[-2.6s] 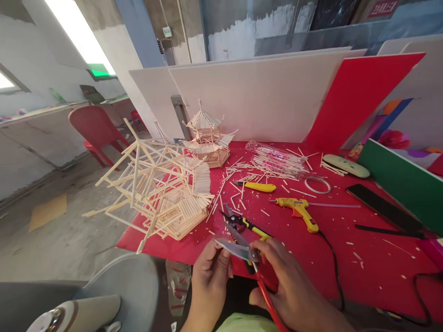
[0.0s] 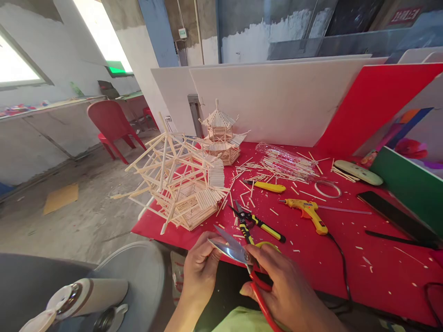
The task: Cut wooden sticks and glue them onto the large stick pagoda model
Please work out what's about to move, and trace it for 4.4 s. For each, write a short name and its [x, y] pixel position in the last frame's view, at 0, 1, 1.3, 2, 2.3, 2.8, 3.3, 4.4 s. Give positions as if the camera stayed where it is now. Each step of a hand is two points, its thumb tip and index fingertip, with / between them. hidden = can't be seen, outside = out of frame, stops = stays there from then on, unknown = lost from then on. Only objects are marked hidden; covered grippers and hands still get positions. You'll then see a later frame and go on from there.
scissors with red and yellow handles: [251, 266] [255, 265] [255, 266] [257, 268] [258, 266] [261, 268] [262, 266] [259, 264]
left hand: [223, 245]/[231, 247] [226, 248]/[232, 251] [229, 251]/[235, 254] [234, 252]/[238, 264] [234, 252]/[237, 269] [237, 253]/[237, 270] [235, 251]/[237, 261] [230, 248]/[234, 262]
right hand: [247, 285]/[242, 250] [251, 286]/[247, 250] [250, 290]/[245, 255] [251, 284]/[246, 260] [254, 289]/[248, 251] [255, 286]/[248, 256] [258, 287]/[249, 251] [253, 285]/[248, 251]

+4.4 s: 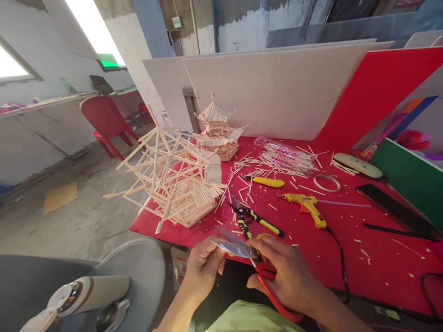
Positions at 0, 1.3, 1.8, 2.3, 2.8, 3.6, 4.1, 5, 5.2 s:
scissors with red and yellow handles: [256, 261] [254, 259] [253, 259] [255, 261] [302, 241] [302, 248] stops
short wooden stick: [221, 250] hidden hidden [228, 245] [216, 238] [217, 235] [189, 208] [192, 202] [191, 201]
left hand: [226, 246]/[232, 259] [224, 244]/[227, 256] [221, 245]/[224, 250] [227, 242]/[229, 252] [218, 235]/[217, 238] [215, 237]/[219, 237] [182, 212]/[191, 220] [191, 199]/[188, 211] [191, 198]/[190, 206]
right hand: [250, 281]/[245, 248] [251, 278]/[243, 244] [248, 282]/[242, 246] [247, 275]/[243, 251] [296, 245]/[302, 229] [226, 240]/[219, 229] [198, 219]/[187, 216] [205, 221]/[199, 216] [228, 229]/[224, 225]

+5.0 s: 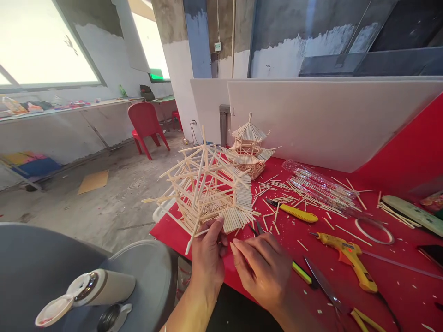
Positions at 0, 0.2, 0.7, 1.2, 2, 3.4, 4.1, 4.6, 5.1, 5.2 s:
yellow hot glue gun: [347, 253] [347, 253] [347, 253] [329, 239] [285, 206] outside [246, 208] [234, 210] [230, 211] [230, 211]
short wooden stick: [224, 221] [223, 220] hidden hidden [219, 224] hidden [223, 226] [217, 227] stops
left hand: [224, 219]/[218, 231] [225, 218]/[220, 226] [229, 217]/[218, 220] [228, 220]/[219, 220] [224, 229]/[219, 224] [284, 266]/[289, 273] [226, 236]/[228, 240] [219, 233]/[223, 240] stops
right hand: [237, 248]/[233, 242] [264, 266]/[262, 260] [368, 277]/[367, 269] unknown

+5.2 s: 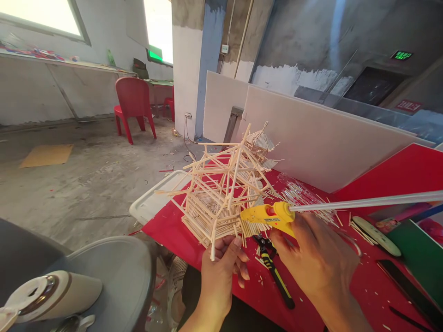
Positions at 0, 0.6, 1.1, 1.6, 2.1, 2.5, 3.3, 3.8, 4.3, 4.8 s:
yellow hot glue gun: [272, 215] [272, 216] [272, 216] [273, 216] [279, 227] [280, 231] [289, 230] [279, 229] [286, 231] [302, 234]
short wooden stick: [235, 231] [235, 231] [235, 231] [236, 231] [236, 233] [236, 231] [239, 227] [238, 230] [238, 228] [240, 222]
left hand: [242, 237]/[238, 244] [242, 237]/[238, 246] [241, 236]/[238, 244] [241, 237]/[238, 245] [241, 239]/[238, 248] [241, 238]/[238, 245] [245, 235]/[240, 245] [244, 238]/[240, 249] [243, 235]/[240, 247] [246, 227]/[241, 241]
right hand: [281, 221]/[286, 216] [281, 222]/[285, 218] [282, 221]/[286, 219] [282, 221]/[285, 219] [289, 231]/[294, 230] [289, 233]/[294, 234] [296, 237]/[303, 236] [291, 234]/[292, 232] [288, 238]/[300, 232] [297, 244]/[314, 233]

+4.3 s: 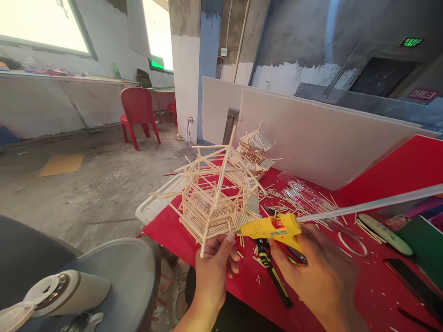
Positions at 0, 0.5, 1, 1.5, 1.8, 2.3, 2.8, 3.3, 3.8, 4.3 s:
yellow hot glue gun: [276, 229] [290, 232] [290, 233] [288, 235] [288, 237] [288, 238] stops
short wooden stick: [230, 227] [232, 221] stops
left hand: [234, 234]/[233, 245] [236, 225]/[234, 240] [242, 225]/[237, 241] [241, 226]/[235, 242] [243, 226]/[235, 240] [234, 216]/[233, 231] [237, 217]/[232, 226] [239, 219]/[232, 228] [242, 222]/[233, 226] [242, 219]/[231, 224]
right hand: [277, 235]/[289, 230] [287, 241]/[304, 231] [292, 243]/[304, 236] [291, 245]/[305, 243] [291, 248]/[305, 243] [292, 249]/[306, 242] [295, 252]/[307, 245] stops

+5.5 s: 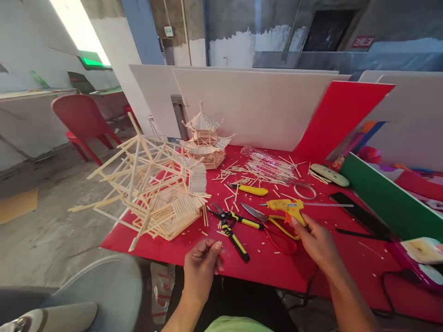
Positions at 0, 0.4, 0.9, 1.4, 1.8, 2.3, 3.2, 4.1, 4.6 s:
short wooden stick: hidden hidden hidden [223, 214] [226, 221] [186, 230] [171, 217] [205, 237] [214, 238]
left hand: [223, 241]/[223, 253] [223, 234]/[223, 243] [211, 233]/[207, 238] [215, 223]/[217, 228] [233, 229]/[231, 237] [188, 241]/[195, 250] [172, 220]/[180, 231] [207, 244]/[206, 241] [217, 235]/[217, 238]
right hand: [291, 218]/[292, 216] [296, 210]/[298, 209] [225, 202]/[227, 200] [223, 202]/[223, 207] [228, 226]/[222, 222] [210, 224]/[210, 230] [191, 243]/[192, 252] [256, 218]/[253, 217] [284, 234]/[271, 212]

